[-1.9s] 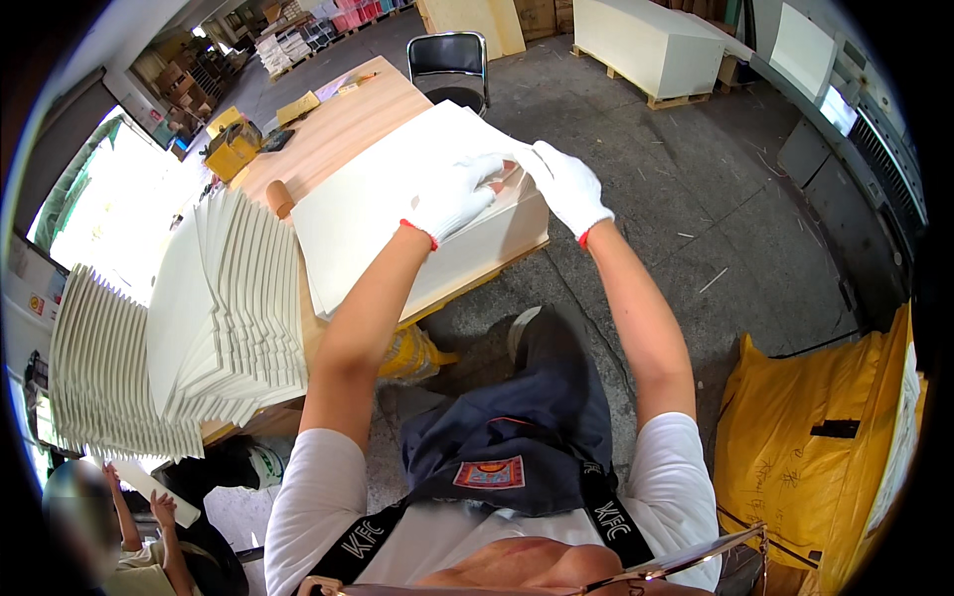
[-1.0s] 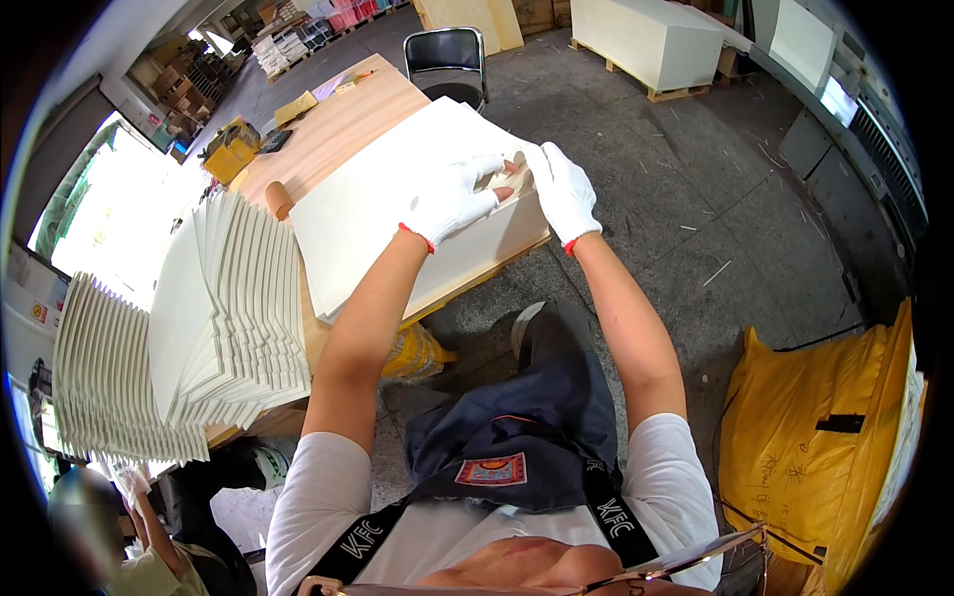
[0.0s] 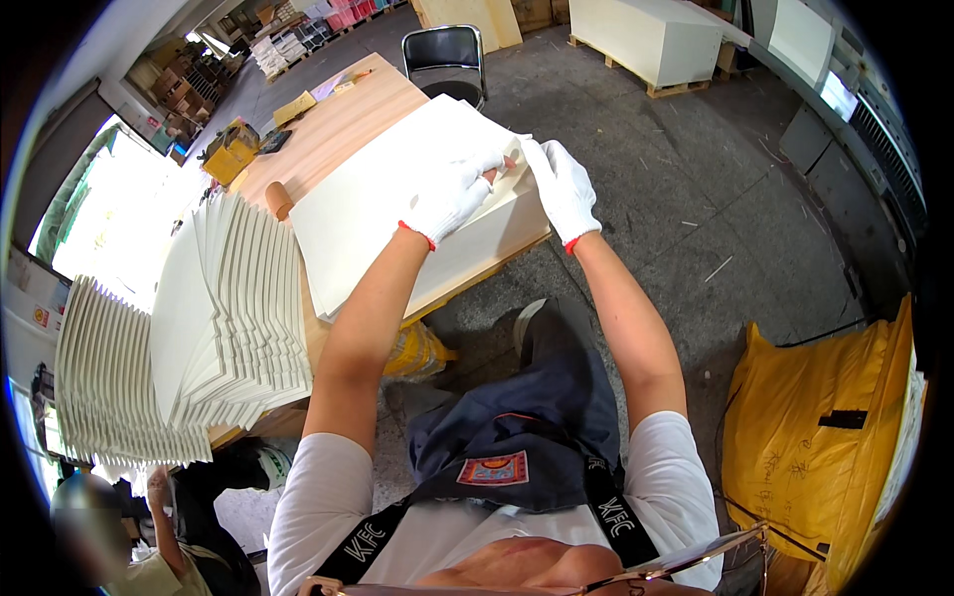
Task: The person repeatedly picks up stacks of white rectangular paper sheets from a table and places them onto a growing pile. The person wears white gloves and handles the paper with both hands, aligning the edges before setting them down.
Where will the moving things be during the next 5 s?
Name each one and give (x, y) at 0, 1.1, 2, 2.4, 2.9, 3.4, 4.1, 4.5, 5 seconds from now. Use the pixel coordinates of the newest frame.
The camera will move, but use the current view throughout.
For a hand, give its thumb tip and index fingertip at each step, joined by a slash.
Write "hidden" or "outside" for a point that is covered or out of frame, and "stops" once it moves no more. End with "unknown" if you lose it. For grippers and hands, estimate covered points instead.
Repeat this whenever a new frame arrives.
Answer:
left hand: (494, 172)/(507, 165) (505, 191)/(504, 171) (495, 182)/(500, 162) (499, 181)/(504, 165) (503, 181)/(508, 155) (505, 188)/(506, 171) (505, 188)/(506, 171) (504, 188)/(512, 170) (507, 197)/(523, 170)
right hand: (527, 145)/(537, 168) (530, 149)/(537, 172) (526, 178)/(551, 175) (527, 144)/(528, 163) (530, 148)/(533, 163) (532, 149)/(533, 160) (531, 150)/(536, 163) (532, 151)/(539, 167) (554, 147)/(559, 163)

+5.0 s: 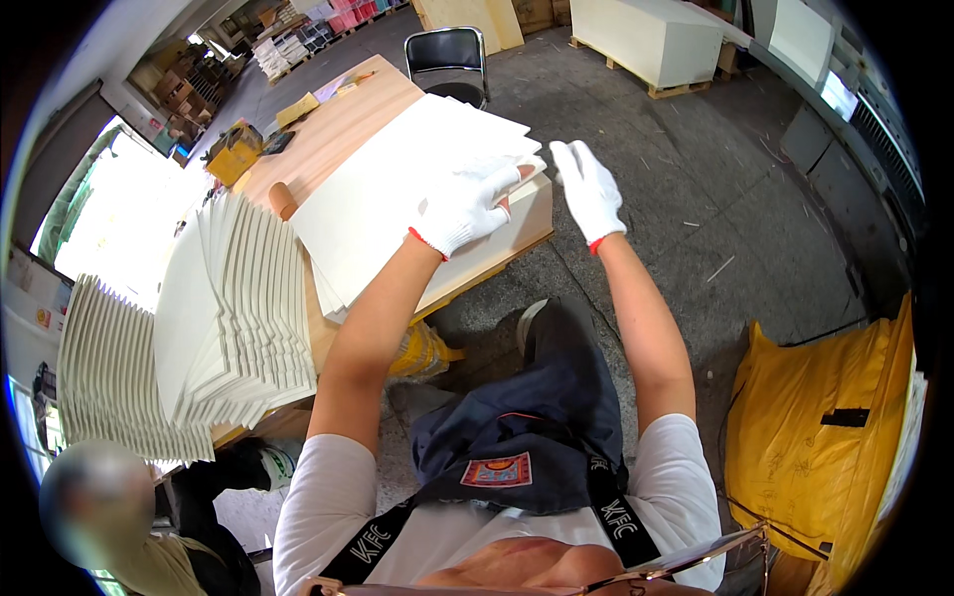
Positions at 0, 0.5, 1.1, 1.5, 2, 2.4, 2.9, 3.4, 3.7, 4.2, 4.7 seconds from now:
fanned bunch of white paper sheets: (402, 191) (399, 187) (400, 186) (400, 186) (401, 186) (401, 186) (402, 185) (402, 185) (395, 187) (420, 230) (363, 287)
left hand: (510, 197)/(526, 170) (502, 174)/(502, 158) (508, 191)/(510, 167) (507, 186)/(510, 165) (504, 185)/(509, 168) (512, 193)/(513, 172) (506, 186)/(512, 175) (500, 190)/(514, 159) (421, 280)/(425, 265) (341, 317)/(380, 294) (327, 386)/(327, 367)
right hand: (556, 147)/(562, 163) (521, 179)/(545, 169) (534, 150)/(532, 160) (532, 151)/(531, 158) (533, 153)/(534, 160) (534, 154)/(534, 159) (537, 151)/(542, 167) (537, 150)/(521, 176) (431, 209)/(428, 219) (511, 252)/(511, 264) (506, 300)/(494, 304)

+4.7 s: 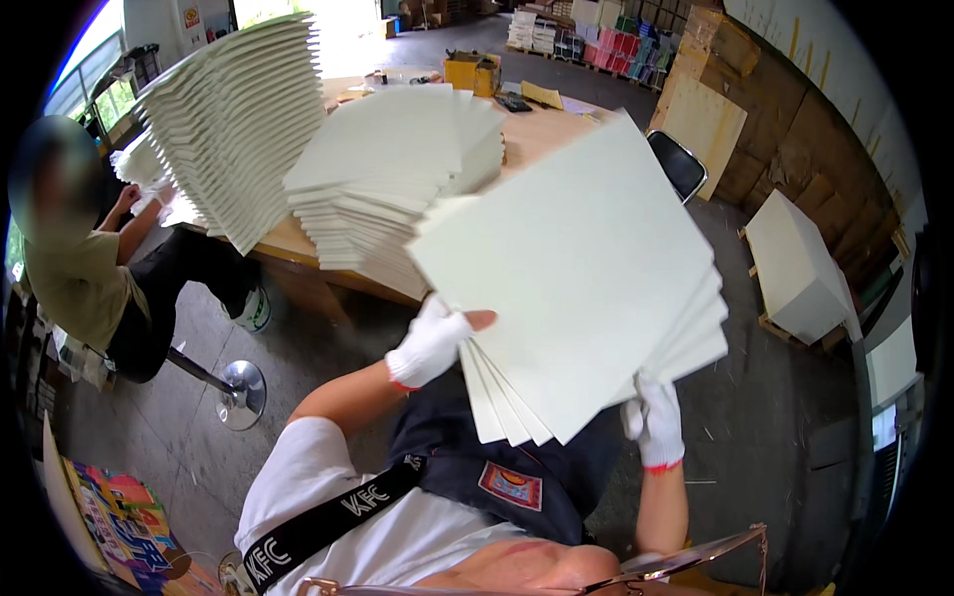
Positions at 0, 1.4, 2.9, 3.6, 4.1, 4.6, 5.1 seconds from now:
fanned bunch of white paper sheets: (566, 276) (395, 132) stops
left hand: (487, 311)/(487, 297) (332, 256)/(351, 231) (670, 305)/(679, 292) (672, 308)/(679, 294) (673, 303)/(680, 294) (674, 297)/(681, 293) (672, 311)/(682, 299)
right hand: (646, 370)/(631, 366) (485, 315)/(468, 329) (711, 296)/(696, 307) stops

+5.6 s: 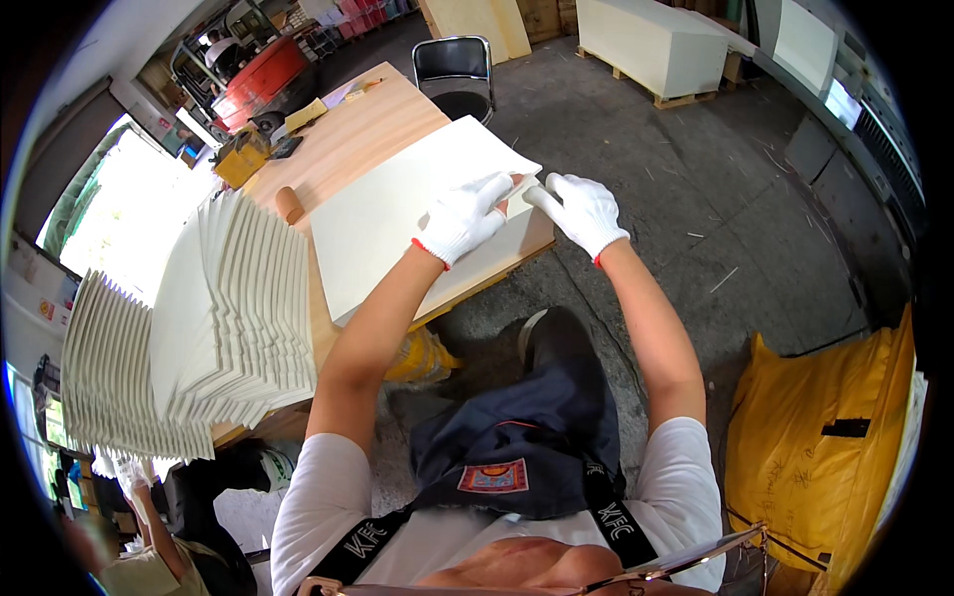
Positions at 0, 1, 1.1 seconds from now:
right hand: (531, 195)/(555, 197) (531, 163)/(536, 176) (530, 164)/(536, 176)

